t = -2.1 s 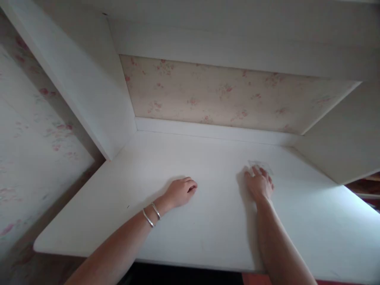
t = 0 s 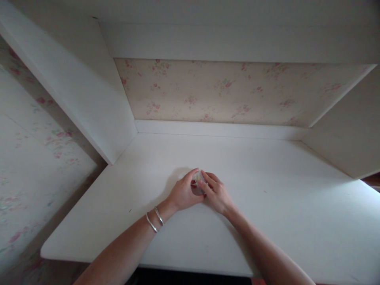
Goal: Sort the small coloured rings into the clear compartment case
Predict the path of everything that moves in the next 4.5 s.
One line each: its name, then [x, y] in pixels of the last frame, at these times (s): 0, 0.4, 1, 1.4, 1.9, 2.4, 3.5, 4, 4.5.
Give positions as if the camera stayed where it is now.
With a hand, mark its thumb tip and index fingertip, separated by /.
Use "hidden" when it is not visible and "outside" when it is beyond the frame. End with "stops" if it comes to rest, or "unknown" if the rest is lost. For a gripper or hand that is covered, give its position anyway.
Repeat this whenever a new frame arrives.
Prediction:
clear plastic compartment case: [199, 181] [200, 182] [219, 169] [216, 171] [212, 175] [204, 174] [203, 180] [202, 185] [204, 189]
bunch of small coloured rings: hidden hidden [189, 172] [171, 149] [172, 153] stops
left hand: [205, 195]/[199, 169] [207, 197]/[202, 170] [200, 183]/[190, 162] [170, 155]/[175, 139] [167, 154]/[176, 141] [204, 187]/[198, 165] [203, 196]/[201, 172] [200, 183]/[199, 173] [198, 179]/[202, 178]
right hand: [202, 182]/[199, 172] [204, 180]/[200, 171] [222, 169]/[219, 162] [215, 173]/[213, 164] [208, 179]/[207, 169] [205, 180]/[209, 167] [202, 187]/[205, 170] [210, 174]/[206, 169] [208, 176]/[204, 178]

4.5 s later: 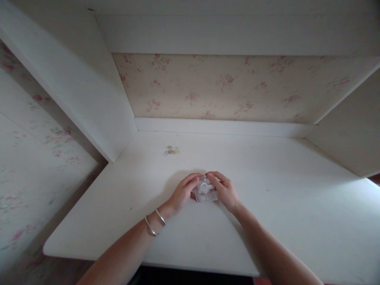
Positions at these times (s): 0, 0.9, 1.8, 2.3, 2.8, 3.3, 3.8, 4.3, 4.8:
clear plastic compartment case: [205, 188] [204, 176] [226, 161] [263, 161] [266, 163] [268, 160] stops
left hand: [199, 177]/[204, 176] [198, 175]/[199, 174] [196, 174]/[200, 174] [201, 178]/[203, 177] [204, 184]/[206, 183] [182, 145]/[182, 142] [181, 138]/[180, 139] [183, 153]/[177, 149] [177, 147]/[175, 148]
right hand: [209, 175]/[205, 177] [211, 174]/[210, 165] [231, 160]/[229, 156] [269, 157]/[267, 158] [275, 162]/[274, 164] [229, 176]/[224, 177] [219, 186]/[213, 189] [216, 188]/[211, 190] [216, 190]/[211, 193]

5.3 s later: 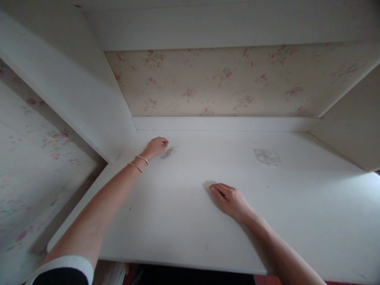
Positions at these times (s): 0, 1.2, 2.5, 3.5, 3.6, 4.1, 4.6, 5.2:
bunch of small coloured rings: [169, 152] [174, 149] [176, 151] [201, 164] stops
small dark pink ring: hidden hidden hidden hidden hidden hidden [195, 166] [194, 187]
left hand: [166, 144]/[168, 144] [178, 149]/[176, 144] [174, 147]/[173, 143] [192, 161]/[194, 159] [190, 166]/[191, 165] [188, 181]/[190, 181] stops
right hand: [213, 189]/[209, 192] [213, 189]/[211, 196] [213, 191]/[213, 198] [213, 185]/[209, 187] [212, 180]/[209, 181] [195, 171]/[194, 169] [195, 167]/[194, 169] [197, 189]/[194, 189]

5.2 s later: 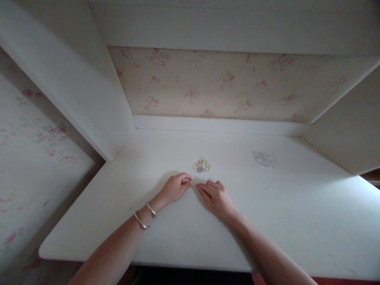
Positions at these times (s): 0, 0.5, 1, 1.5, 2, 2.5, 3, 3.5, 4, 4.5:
small pink ring: hidden hidden [195, 166] [196, 167] [197, 175] [196, 189] stops
left hand: [190, 182]/[193, 182] [190, 181]/[192, 181] [191, 180]/[192, 181] [195, 170]/[195, 168] [195, 174]/[195, 176] [196, 188]/[197, 190] [195, 191]/[197, 192] [193, 183]/[193, 185] [192, 180]/[192, 181] [192, 180]/[192, 182]
right hand: [200, 189]/[196, 189] [198, 192]/[194, 194] [206, 184]/[203, 188] [205, 185]/[203, 190] [205, 186]/[204, 191] [205, 186]/[204, 191] [205, 186]/[203, 190] [205, 187]/[203, 191] [206, 181]/[203, 184] [198, 163]/[198, 167]

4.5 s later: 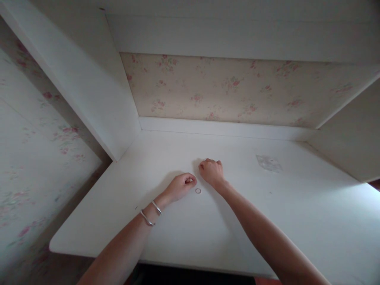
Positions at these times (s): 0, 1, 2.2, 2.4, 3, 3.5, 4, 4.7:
small pale ring: [200, 166] [199, 191] [198, 190] [198, 190] [199, 190] [199, 191] [199, 191] hidden
small pale green ring: hidden hidden hidden hidden [214, 171] [213, 172] [213, 178] [199, 190]
right hand: [202, 165]/[202, 169] [203, 194]/[199, 195] [201, 193]/[198, 193] [201, 193]/[197, 192] [202, 191]/[199, 193] [216, 179]/[213, 173] [216, 180]/[212, 181] [203, 192]/[199, 192]

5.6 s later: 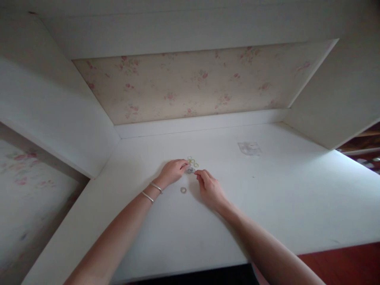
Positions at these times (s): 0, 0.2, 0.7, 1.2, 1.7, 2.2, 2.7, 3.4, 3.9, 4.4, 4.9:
small pale ring: hidden hidden [185, 166] [184, 189] [184, 190] [183, 189] [182, 191] hidden hidden hidden hidden
small yellowish ring: hidden hidden hidden hidden hidden hidden [184, 166] [182, 190] stops
left hand: [188, 166]/[190, 165] [188, 166]/[190, 166] [187, 165]/[188, 166] [182, 188]/[184, 189] [181, 192]/[186, 192] [181, 189]/[185, 192] [176, 180]/[178, 181] stops
right hand: [200, 178]/[194, 175] [203, 180]/[194, 175] [199, 180]/[192, 177] [196, 180]/[191, 178] [195, 180]/[190, 180] [195, 176]/[193, 175] [184, 166]/[186, 167] [187, 188]/[183, 190] [186, 191]/[184, 192] [192, 178]/[190, 179] [193, 174]/[191, 172]

